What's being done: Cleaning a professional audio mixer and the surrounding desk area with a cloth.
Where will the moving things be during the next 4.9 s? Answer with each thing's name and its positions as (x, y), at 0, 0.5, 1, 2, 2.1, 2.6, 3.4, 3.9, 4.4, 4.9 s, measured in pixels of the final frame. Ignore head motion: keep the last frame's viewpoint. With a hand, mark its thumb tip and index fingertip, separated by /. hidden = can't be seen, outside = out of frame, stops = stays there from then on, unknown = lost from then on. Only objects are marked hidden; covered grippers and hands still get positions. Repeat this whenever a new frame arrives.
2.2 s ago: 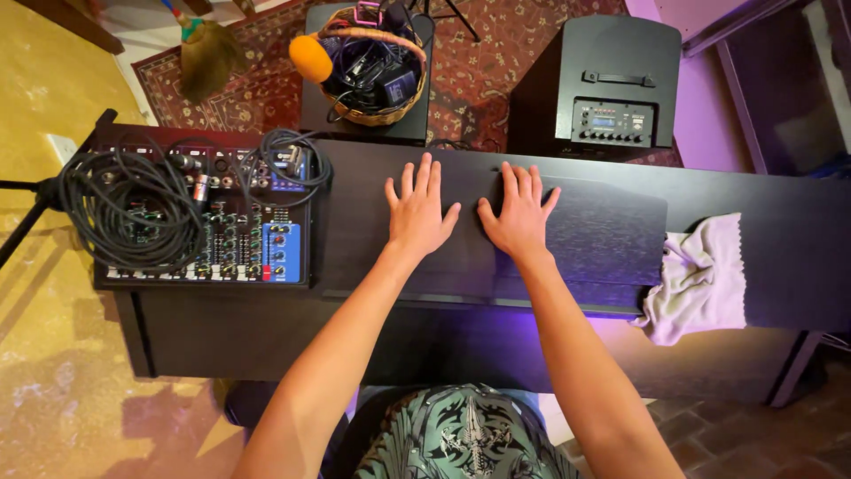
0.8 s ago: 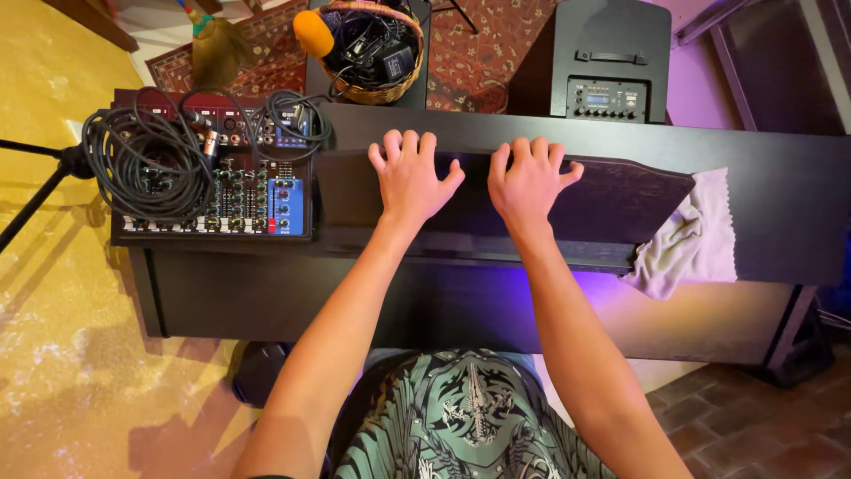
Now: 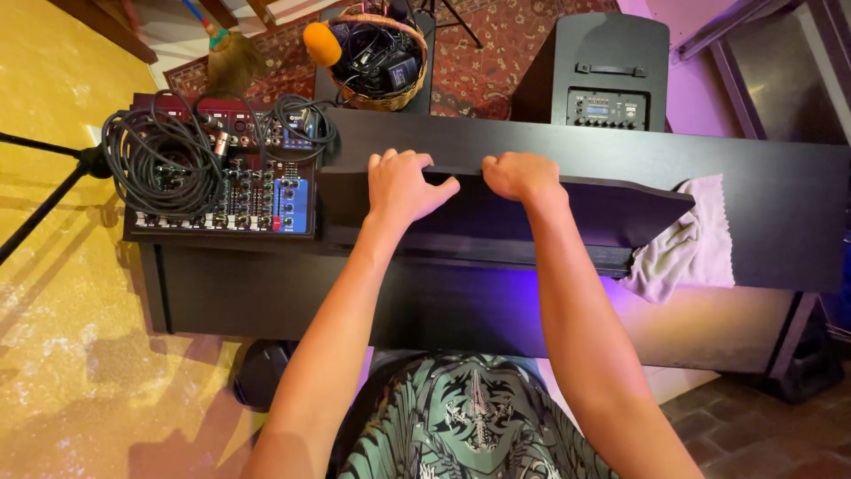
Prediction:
pale cleaning cloth: (689, 245) (689, 245) (689, 245) (689, 245) (697, 239) (679, 252) (618, 284) (644, 315) (778, 272) (772, 251)
left hand: (455, 186)/(428, 169) (454, 191)/(426, 176) (451, 189)/(426, 171) (488, 195)/(483, 165) (531, 207)/(524, 168) (675, 263)/(685, 246) (618, 308)/(613, 294) (640, 314)/(634, 305) (787, 269)/(770, 245) (780, 281)/(774, 260)
right hand: (492, 160)/(502, 171) (480, 173)/(491, 179) (483, 165)/(499, 170) (646, 240)/(668, 222) (656, 248)/(679, 225) (698, 264)/(708, 257) (662, 338)/(674, 327) (725, 345)/(724, 340) outside (778, 286)/(793, 260)

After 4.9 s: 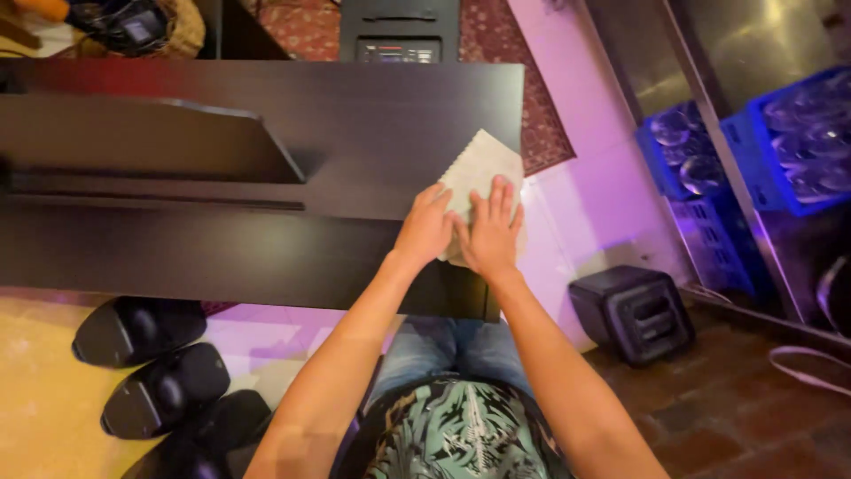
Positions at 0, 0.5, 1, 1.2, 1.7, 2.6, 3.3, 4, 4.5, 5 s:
pale cleaning cloth: (481, 186) (486, 184) (489, 198) (494, 158) (497, 183) (501, 193) (492, 264) (482, 283) (479, 293) (510, 255)
left hand: (450, 213)/(449, 191) (438, 155)/(445, 138) (471, 112)/(467, 95) (469, 123)/(466, 105) (475, 123)/(470, 104) (472, 137)/(474, 112) (473, 205)/(481, 183) (476, 211)/(489, 184) (476, 213)/(488, 184) (477, 219)/(485, 187)
right hand: (455, 219)/(474, 191) (457, 179)/(491, 142) (502, 157)/(518, 129) (511, 114)/(517, 94) (519, 135)/(502, 136) (504, 155)/(500, 154) (516, 218)/(494, 218) (483, 259)/(509, 237) (490, 267)/(497, 251) (545, 245)/(511, 233)

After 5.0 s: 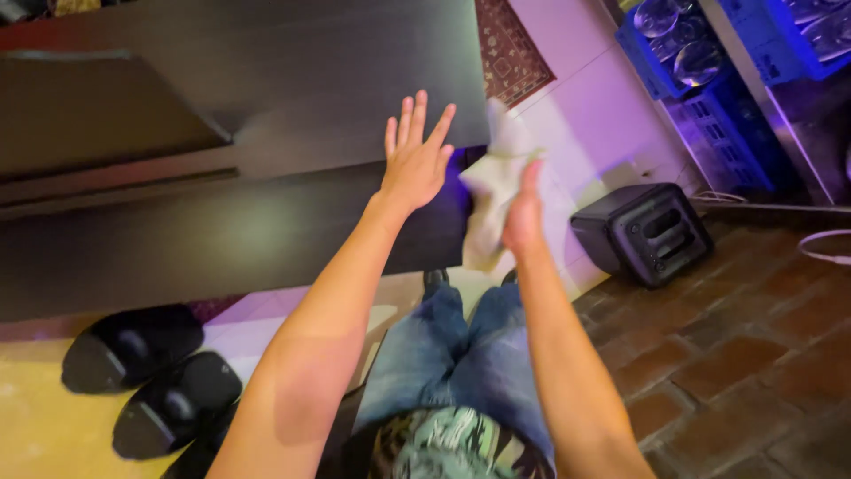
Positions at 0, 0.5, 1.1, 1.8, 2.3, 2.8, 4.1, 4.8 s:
pale cleaning cloth: (497, 189) (556, 161) (572, 86) outside outside outside (537, 125) (508, 192)
left hand: (449, 147)/(451, 105) (500, 160)/(502, 149) (532, 74)/(520, 74) outside outside outside (548, 133)/(522, 138) (501, 190)/(497, 215)
right hand: (535, 163)/(493, 160) (658, 138)/(577, 108) (637, 33)/(586, 41) outside outside outside (500, 127)/(501, 152) (486, 202)/(503, 227)

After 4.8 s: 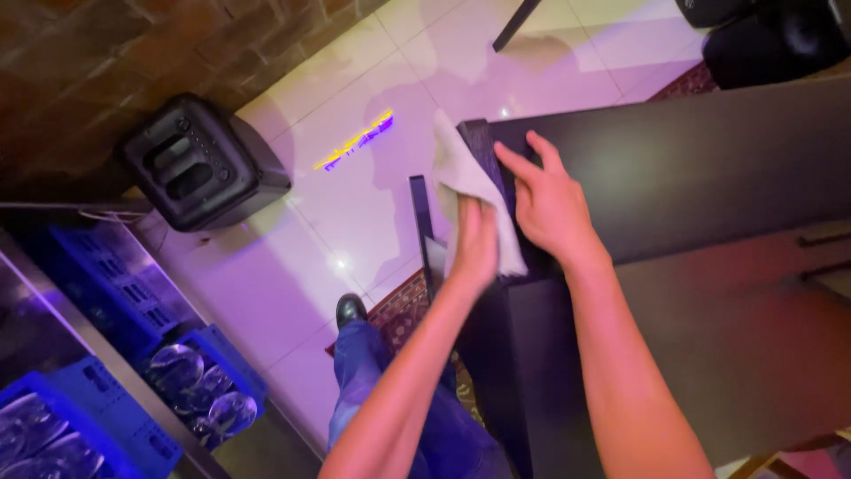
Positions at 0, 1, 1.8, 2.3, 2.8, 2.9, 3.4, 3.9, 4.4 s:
pale cleaning cloth: (471, 197) (459, 165) (468, 299) (477, 328) (478, 350) (484, 367) (528, 424) (536, 395) (521, 478)
left hand: (488, 198)/(479, 166) (482, 193)/(488, 163) (487, 317)/(480, 287) (509, 349)/(490, 314) (500, 376)/(492, 339) (501, 387)/(491, 350) (556, 467)/(549, 432) (562, 426)/(555, 382) outside/(512, 470)
right hand: (521, 179)/(498, 144) (515, 186)/(496, 143) (546, 214)/(537, 193) (560, 357)/(564, 321) (593, 363)/(573, 334) (594, 363)/(571, 342) (591, 435)/(571, 416) outside/(608, 468) outside

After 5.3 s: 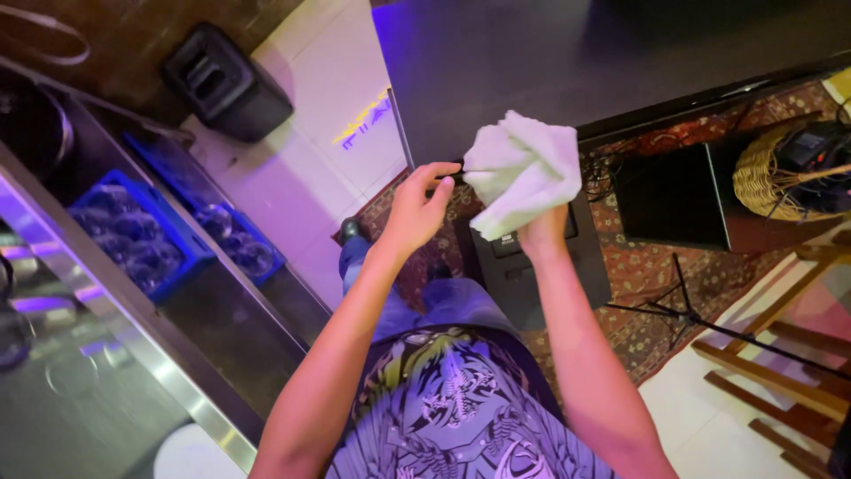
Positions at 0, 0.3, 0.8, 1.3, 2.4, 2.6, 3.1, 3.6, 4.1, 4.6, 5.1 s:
pale cleaning cloth: (524, 170) (516, 135) (472, 113) (527, 97) (531, 115) (567, 120) (558, 144) (588, 132) (602, 130) (611, 133) (543, 141)
left hand: (450, 181)/(455, 166) (423, 131)/(430, 119) (410, 92)/(423, 81) (471, 64)/(487, 55) (556, 73)/(579, 69) (593, 75)/(621, 66) (620, 71)/(648, 61) (660, 66)/(685, 53) (656, 73)/(685, 61) (652, 84)/(679, 72) (654, 82)/(678, 72)
right hand: (544, 170)/(536, 150) (528, 134)/(528, 117) (421, 121)/(453, 87) (483, 100)/(522, 81) (537, 118)/(550, 129) (562, 132)/(565, 127) (533, 136)/(535, 133) (564, 123)/(565, 125) (590, 122)/(583, 121) (599, 120)/(592, 111) (581, 128)/(546, 140)

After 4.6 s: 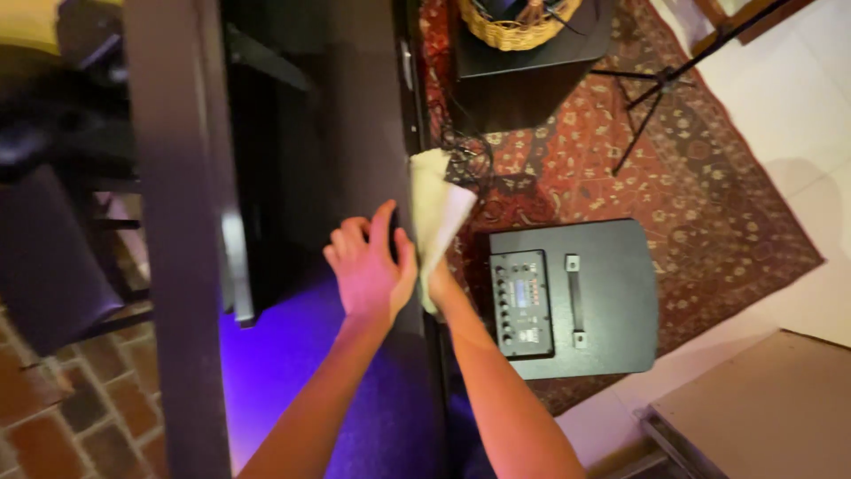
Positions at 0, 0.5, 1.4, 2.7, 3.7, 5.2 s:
pale cleaning cloth: (437, 213) (431, 285) (451, 457) outside outside outside
left hand: (400, 234)/(390, 203) (395, 220)/(389, 194) outside outside outside outside
right hand: (421, 234)/(407, 226) (424, 246)/(429, 272) (451, 466)/(438, 442) outside outside outside

